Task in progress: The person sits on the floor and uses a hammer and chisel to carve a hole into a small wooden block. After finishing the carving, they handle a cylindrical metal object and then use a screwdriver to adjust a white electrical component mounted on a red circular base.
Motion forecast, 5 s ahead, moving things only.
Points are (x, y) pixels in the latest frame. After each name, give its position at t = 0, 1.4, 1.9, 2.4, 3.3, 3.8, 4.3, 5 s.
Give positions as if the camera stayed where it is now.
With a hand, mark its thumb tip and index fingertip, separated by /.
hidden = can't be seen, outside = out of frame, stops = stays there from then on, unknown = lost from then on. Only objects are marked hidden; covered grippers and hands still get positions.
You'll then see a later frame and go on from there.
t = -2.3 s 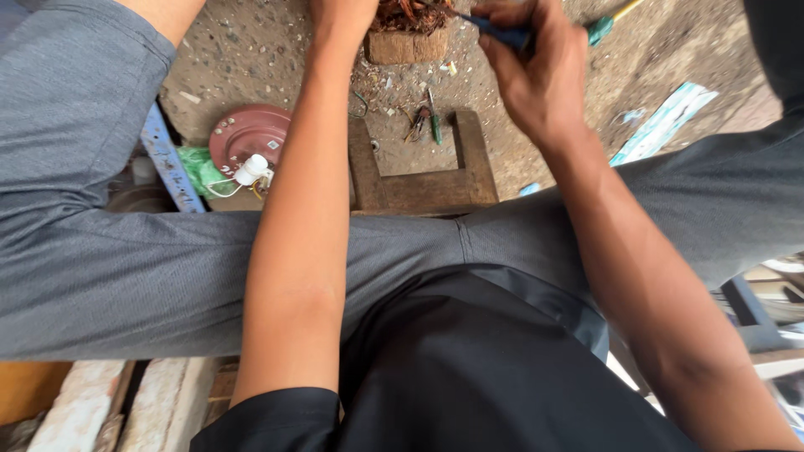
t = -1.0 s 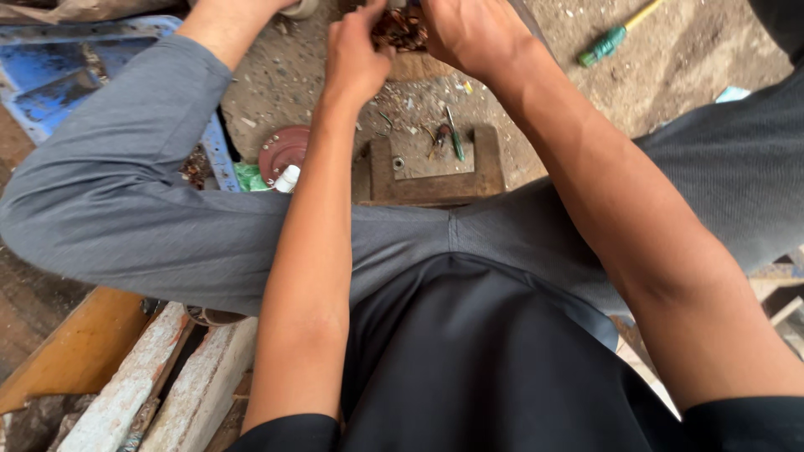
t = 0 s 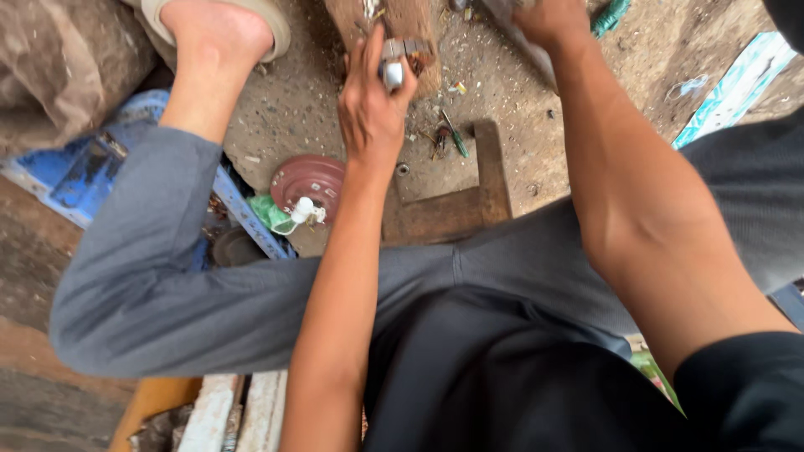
blue-handled chisel: (393, 74) (412, 35) (423, 26) (425, 36) (422, 48) stops
wooden-handled hammer: (525, 31) (534, 52) (630, 28) outside outside (539, 6) (498, 78) (506, 52)
left hand: (404, 62)/(375, 29) (423, 25)/outside (440, 38)/outside (433, 37)/outside (438, 61)/(389, 16) (435, 59)/(392, 21) (432, 57)/(387, 25) (435, 60)/(387, 29)
right hand: (502, 35)/outside (542, 107)/(562, 86) (548, 123)/(567, 121) (543, 128)/(559, 112) (535, 115)/(556, 105) (529, 116)/(556, 115) (502, 124)/(542, 125) (495, 124)/(519, 107)

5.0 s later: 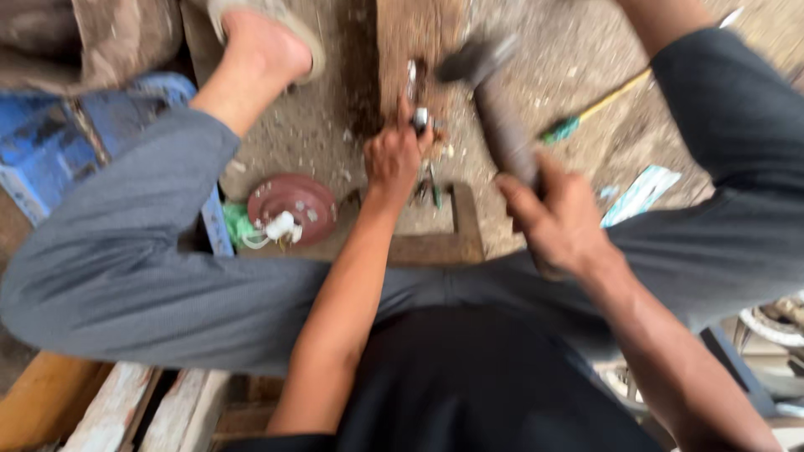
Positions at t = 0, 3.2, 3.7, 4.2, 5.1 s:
blue-handled chisel: (420, 121) (376, 159) (410, 149) (405, 116) (410, 95)
wooden-handled hammer: (505, 136) (678, 447) hidden hidden (525, 170)
left hand: (428, 129)/(397, 94) (375, 159)/(371, 147) (397, 168)/(398, 165) (405, 139)/(413, 123) (418, 100)/(407, 99)
right hand: (495, 184)/(509, 177) (700, 409)/(702, 416) unknown

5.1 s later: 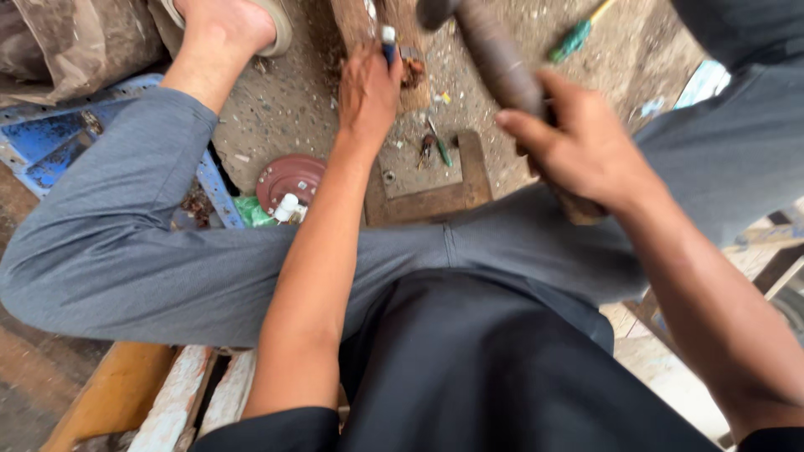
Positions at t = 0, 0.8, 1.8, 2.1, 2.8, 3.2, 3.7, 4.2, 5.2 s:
blue-handled chisel: (389, 46) (351, 62) (397, 62) (388, 53) (406, 62) (402, 65) (401, 66) (307, 35) (435, 116)
wooden-handled hammer: (509, 82) (562, 77) (563, 100) (489, 51) (508, 55) (498, 67) (473, 96) (570, 27) (511, 19)
left hand: (398, 49)/(389, 54) (367, 50)/(359, 40) (402, 66)/(389, 46) (399, 54)/(383, 20) (412, 67)/(389, 30) (413, 72)/(392, 34) (405, 64)/(386, 40) (312, 17)/(331, 20) (346, 110)/(340, 60)
right hand: (516, 118)/(528, 95) (548, 68)/(552, 72) (542, 59)/(548, 62) (491, 105)/(509, 53) (497, 113)/(515, 86) (501, 116)/(518, 87) (495, 116)/(518, 99) (546, 21)/(560, 3) (442, 128)/(444, 112)

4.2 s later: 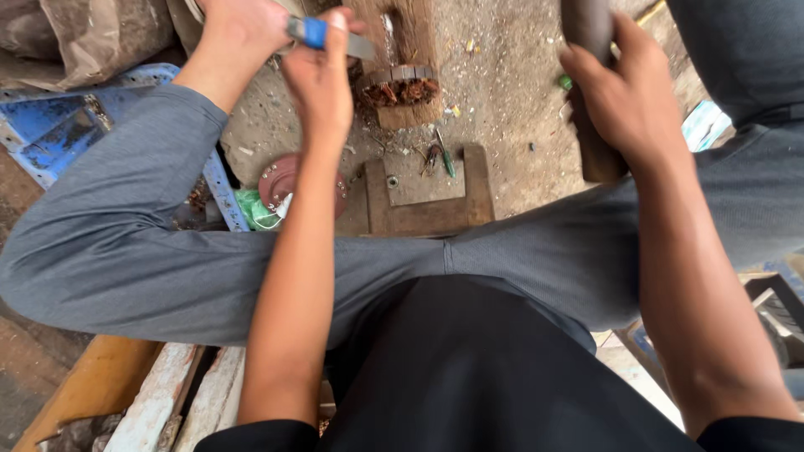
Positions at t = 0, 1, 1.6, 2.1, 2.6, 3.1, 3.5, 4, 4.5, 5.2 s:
blue-handled chisel: (329, 38) (449, 133) (403, 125) (399, 101) (421, 121) (422, 149) (421, 101) (418, 83) (411, 92) (336, 14)
wooden-handled hammer: (593, 63) (537, 48) (537, 48) (537, 48) (537, 48) (529, 39) (514, 118) (507, 107) (479, 124) (531, 35)
left hand: (338, 21)/(355, 24) (359, 113)/(358, 63) (369, 128)/(378, 90) (402, 116)/(401, 63) (411, 124)/(419, 84) (420, 153)/(423, 94) (426, 113)/(427, 64) (421, 103)/(420, 64) (417, 105)/(414, 51) (363, 29)/(369, 30)
right hand: (570, 53)/(584, 36) (455, 144)/(459, 128) (436, 153)/(418, 124) (410, 106)/(416, 94) (443, 95)/(434, 84) (518, 57)/(553, 50) (523, 135)/(521, 140) (507, 145)/(516, 160) (498, 148)/(510, 164) (525, 59)/(550, 70)

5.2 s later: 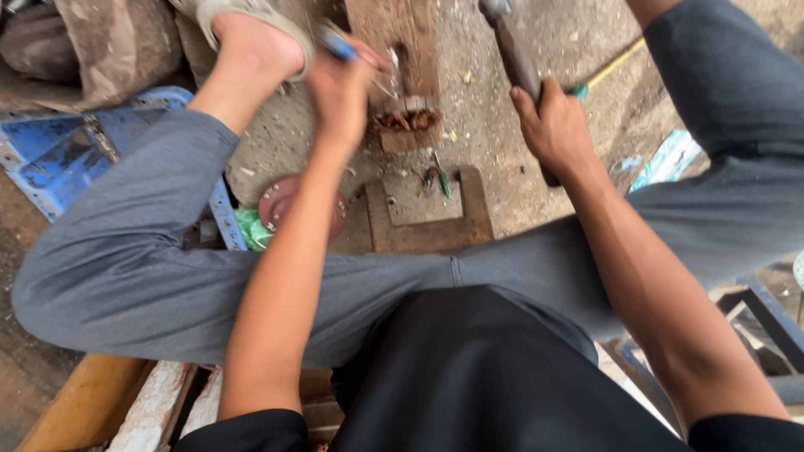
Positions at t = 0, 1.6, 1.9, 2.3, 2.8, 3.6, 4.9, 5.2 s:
blue-handled chisel: (342, 49) (351, 57) (339, 51) (404, 93) (479, 54) (532, 66) stops
wooden-handled hammer: (523, 75) (504, 102) stops
motor stator with copper windings: (407, 116) hidden outside stops
ribbed hollow metal cylinder: (207, 352) (207, 352) (207, 352) (207, 352) (207, 352) (207, 352) (207, 352) (224, 317)
left hand: (368, 64)/(373, 65) (383, 40)/(378, 64) (377, 38)/(369, 50) (412, 90)/(420, 68) (332, 78)/(319, 58) (387, 102)/(359, 88) (214, 354)/(223, 380) (252, 317)/(261, 306)

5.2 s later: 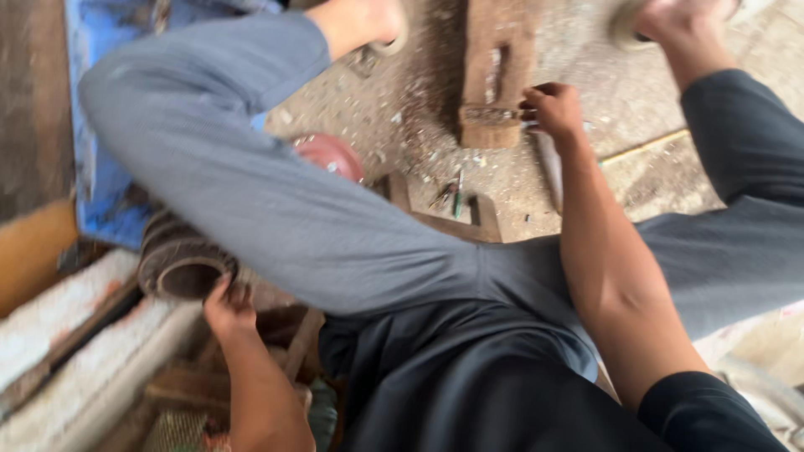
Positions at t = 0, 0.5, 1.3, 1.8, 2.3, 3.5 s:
ribbed hollow metal cylinder: (186, 257) (88, 247) (215, 159) (446, 86) (523, 62) (517, 46)
left hand: (203, 278)/(214, 273) (53, 266)/(35, 280) (243, 129)/(186, 24) (424, 76)/(399, 39) (518, 45)/outside unknown
right hand: (526, 90)/(524, 94) (528, 88)/(524, 93) (536, 71)/(528, 73) (465, 88)/(492, 66) (543, 84)/(571, 52) (613, 17)/(578, 42)

